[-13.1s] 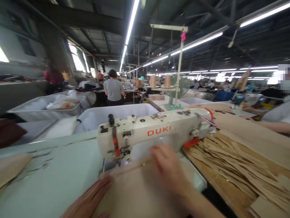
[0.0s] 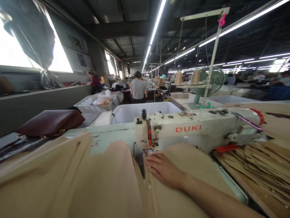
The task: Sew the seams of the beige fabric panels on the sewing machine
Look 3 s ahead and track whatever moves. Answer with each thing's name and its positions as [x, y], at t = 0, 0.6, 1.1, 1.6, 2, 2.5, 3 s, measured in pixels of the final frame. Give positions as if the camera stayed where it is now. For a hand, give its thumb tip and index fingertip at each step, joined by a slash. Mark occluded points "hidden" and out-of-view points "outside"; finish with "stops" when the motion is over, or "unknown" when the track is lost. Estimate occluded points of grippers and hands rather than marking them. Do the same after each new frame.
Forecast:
beige fabric panel with zipper: [186, 182] [162, 165] stops
beige fabric panel with tab: [111, 183] [97, 194] [96, 187] stops
beige fabric panel with folded edge: [45, 176] [45, 176] [45, 176] outside outside outside hidden
right hand: [148, 169]/[143, 162] [124, 197]/[118, 183] [103, 208]/[99, 200] [39, 212]/[45, 193] [45, 213]/[48, 194] [46, 217]/[47, 195] outside/[13, 182]

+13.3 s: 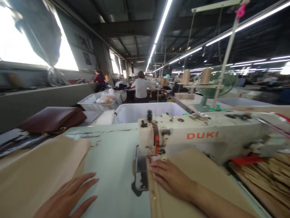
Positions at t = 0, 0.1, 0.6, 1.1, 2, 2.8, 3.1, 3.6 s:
beige fabric panel with zipper: [193, 185] [193, 185] [193, 185] [193, 185] [202, 206] [210, 201] [211, 208] [210, 211]
beige fabric panel with tab: [48, 176] [40, 194] [30, 199] [101, 189] [129, 217] [135, 199] [135, 203] [130, 204]
left hand: [89, 194]/[93, 178] [80, 190]/[79, 178] [82, 174]/[73, 179] [128, 182]/[128, 189] [142, 174]/[146, 169] [155, 175]/[156, 173] [151, 176]/[152, 165] [150, 198]/[153, 178]
right hand: [159, 178]/[152, 170] [159, 178]/[152, 170] [159, 177]/[152, 171] [158, 182]/[152, 171] [158, 183]/[152, 172] [169, 202]/[156, 195] [168, 207]/[156, 193] [165, 203]/[155, 186]

